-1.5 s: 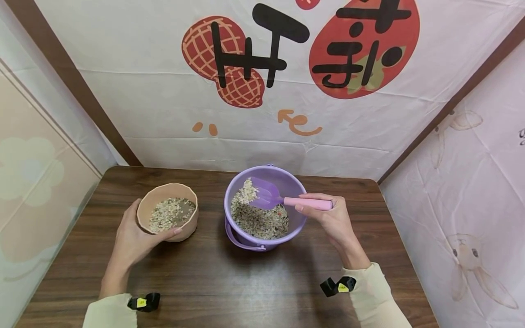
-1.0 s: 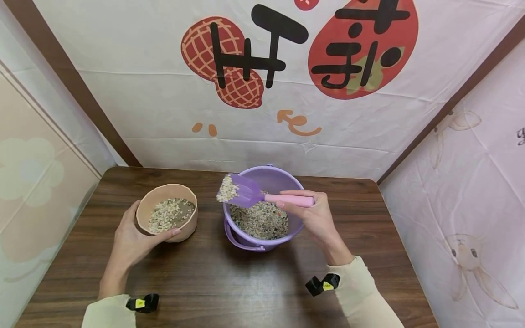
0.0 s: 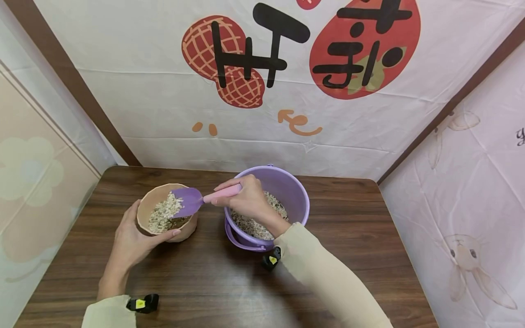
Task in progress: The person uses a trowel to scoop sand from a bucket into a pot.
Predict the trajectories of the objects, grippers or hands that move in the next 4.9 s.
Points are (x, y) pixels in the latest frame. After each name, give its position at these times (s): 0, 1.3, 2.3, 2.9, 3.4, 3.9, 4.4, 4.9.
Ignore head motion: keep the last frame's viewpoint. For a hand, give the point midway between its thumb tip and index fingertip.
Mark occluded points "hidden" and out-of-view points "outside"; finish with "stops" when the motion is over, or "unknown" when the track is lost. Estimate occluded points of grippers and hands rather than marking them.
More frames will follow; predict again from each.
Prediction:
purple trowel with pink handle: (202, 200) (198, 201) (249, 190) (283, 198) (291, 206) (290, 207) stops
right hand: (202, 197) (195, 200) (254, 192) (286, 201) (292, 209) stops

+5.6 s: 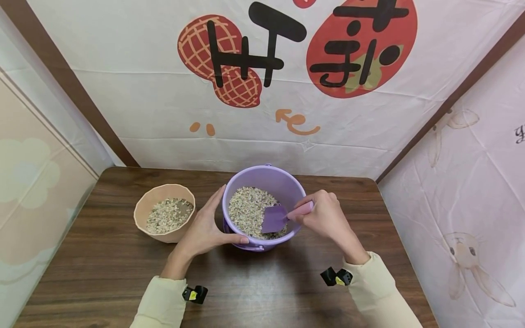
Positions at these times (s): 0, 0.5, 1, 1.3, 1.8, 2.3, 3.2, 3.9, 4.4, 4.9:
purple trowel with pink handle: (286, 216) (280, 213) (274, 209) (271, 205) (269, 204) (277, 201) (285, 204) stops
right hand: (279, 214) (273, 212) (267, 208) (267, 206) (268, 204) (279, 202) (288, 207) stops

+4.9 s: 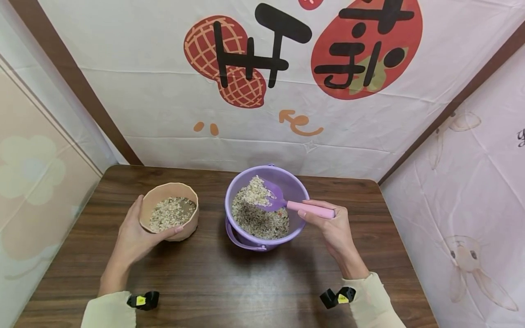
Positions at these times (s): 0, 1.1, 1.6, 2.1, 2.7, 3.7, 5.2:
purple trowel with pink handle: (287, 204) (219, 193) (206, 194) (203, 193) (208, 194) (235, 192) (295, 206)
right hand: (290, 206) (220, 194) (204, 192) (197, 190) (204, 193) (235, 193) (297, 210)

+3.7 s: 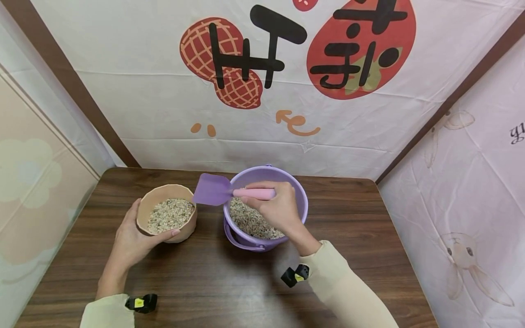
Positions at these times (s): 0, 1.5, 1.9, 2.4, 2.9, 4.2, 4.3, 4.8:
purple trowel with pink handle: (232, 192) (292, 206) (292, 207) (292, 207) (291, 208) (292, 210) (291, 210) (284, 202)
left hand: (147, 213) (146, 213) (147, 211) (195, 209) (227, 211) unknown
right hand: (233, 194) (294, 210) (294, 211) (294, 211) (294, 211) (286, 208) (284, 208) (278, 200)

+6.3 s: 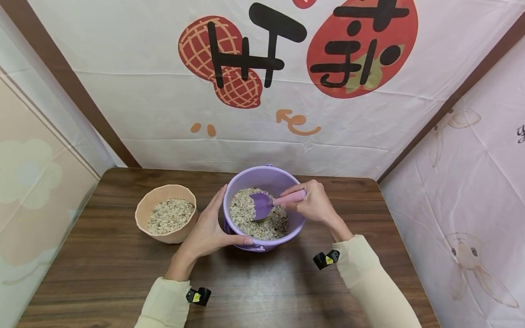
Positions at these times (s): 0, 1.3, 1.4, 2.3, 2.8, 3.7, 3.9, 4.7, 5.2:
purple trowel with pink handle: (274, 201) (273, 205) (274, 204) (288, 205) (291, 208) stops
right hand: (270, 202) (275, 202) (276, 203) (291, 205) (294, 209) stops

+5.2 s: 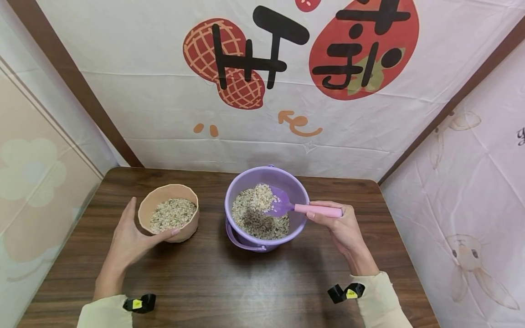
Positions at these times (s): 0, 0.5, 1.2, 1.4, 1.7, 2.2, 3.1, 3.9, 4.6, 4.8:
purple trowel with pink handle: (294, 207) (290, 205) (227, 199) (214, 199) (202, 197) (190, 198) (183, 205) (191, 203) (218, 192) (232, 192)
right hand: (297, 208) (293, 206) (231, 199) (217, 198) (202, 195) (185, 195) (178, 202) (185, 203) (218, 193) (234, 193)

